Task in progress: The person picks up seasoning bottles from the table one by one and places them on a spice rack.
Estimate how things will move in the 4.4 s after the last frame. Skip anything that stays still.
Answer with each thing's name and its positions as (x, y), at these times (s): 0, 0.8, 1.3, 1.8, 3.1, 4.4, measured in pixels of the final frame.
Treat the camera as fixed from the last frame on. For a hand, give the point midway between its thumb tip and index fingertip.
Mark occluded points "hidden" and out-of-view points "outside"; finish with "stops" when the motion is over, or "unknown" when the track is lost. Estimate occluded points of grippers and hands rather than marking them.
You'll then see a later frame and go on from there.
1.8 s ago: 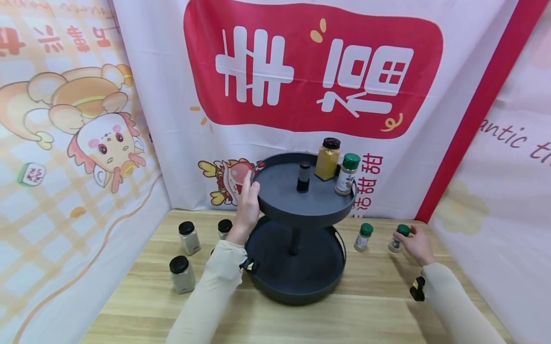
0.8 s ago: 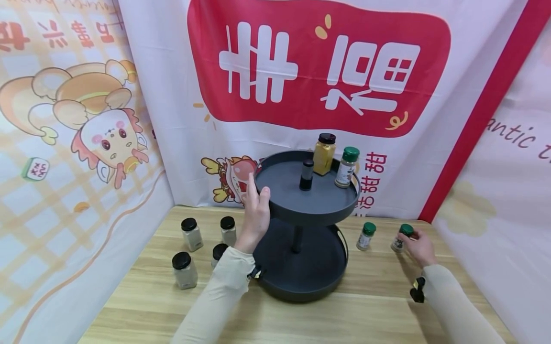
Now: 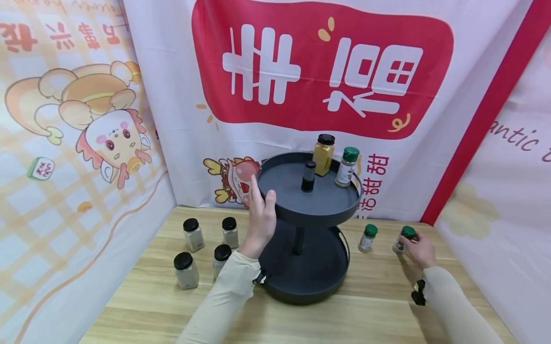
green-capped seasoning bottle: (404, 240) (403, 240) (404, 239) (400, 232) (392, 205) (388, 183)
right hand: (399, 236) (400, 235) (400, 234) (394, 228) (388, 201) (385, 175)

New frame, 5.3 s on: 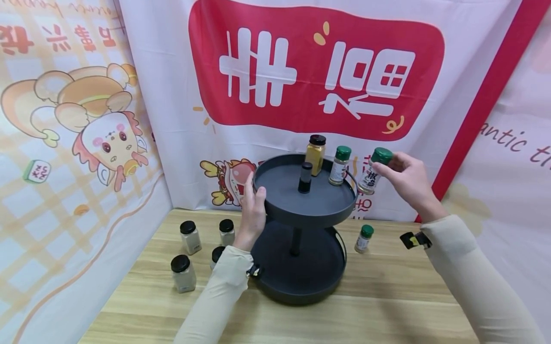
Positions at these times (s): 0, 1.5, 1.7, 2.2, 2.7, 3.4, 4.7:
green-capped seasoning bottle: (374, 171) (352, 178) (352, 179) (352, 181) (353, 181) (352, 179) (346, 174)
right hand: (371, 162) (348, 170) (347, 172) (346, 174) (347, 174) (346, 173) (365, 202)

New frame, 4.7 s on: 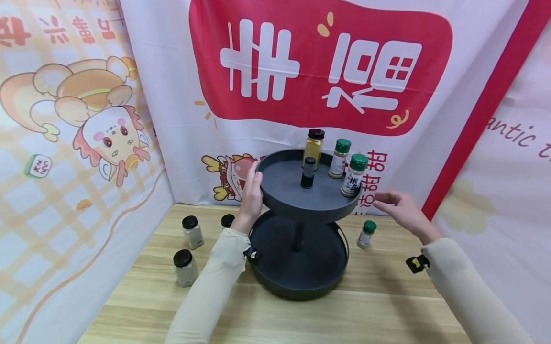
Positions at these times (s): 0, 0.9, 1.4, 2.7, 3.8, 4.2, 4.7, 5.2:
left hand: (255, 165) (254, 165) (256, 169) (258, 177) (260, 179) (260, 178) (255, 173) (255, 168)
right hand: (368, 198) (379, 226) (377, 231) (364, 229) (361, 229) (361, 229) (361, 228) (362, 222)

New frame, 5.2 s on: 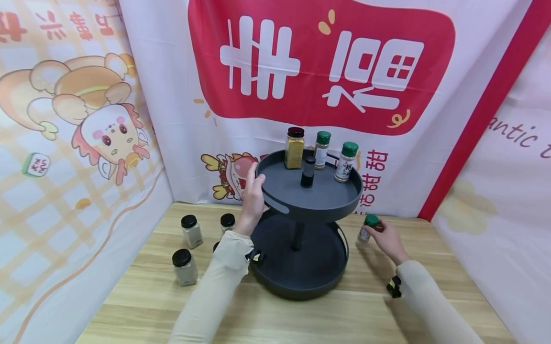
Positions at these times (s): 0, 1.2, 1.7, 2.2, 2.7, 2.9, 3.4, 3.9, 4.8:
green-capped seasoning bottle: (368, 227) (376, 206) (380, 196) (382, 188) (383, 181) (383, 179) (382, 171) (383, 167) (370, 164)
right hand: (362, 222) (372, 201) (375, 190) (376, 180) (378, 173) (379, 170) (378, 162) (380, 158) (367, 156)

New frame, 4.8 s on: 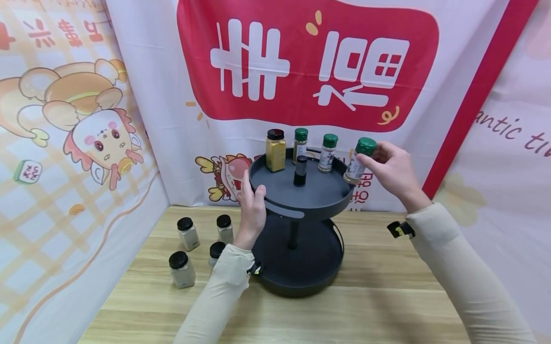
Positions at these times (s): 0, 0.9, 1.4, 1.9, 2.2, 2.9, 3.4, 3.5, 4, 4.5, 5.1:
green-capped seasoning bottle: (359, 161) (349, 166) (346, 171) stops
right hand: (356, 153) (345, 160) (342, 165) (341, 165) (342, 166) (343, 164) (344, 164) (344, 163) (349, 165) (356, 186) (345, 220)

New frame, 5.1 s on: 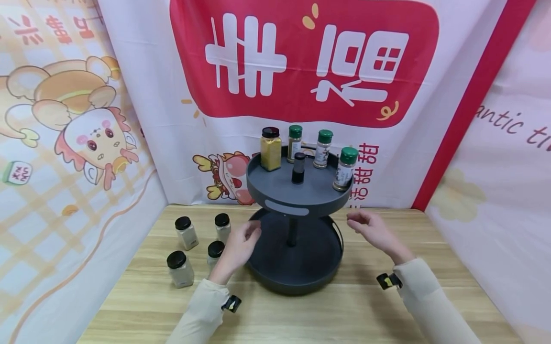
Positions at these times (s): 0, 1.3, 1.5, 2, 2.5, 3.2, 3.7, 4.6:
left hand: (256, 225) (216, 238) (214, 240) (219, 248) (220, 252) (221, 253) (221, 253) (224, 250)
right hand: (343, 218) (335, 240) stops

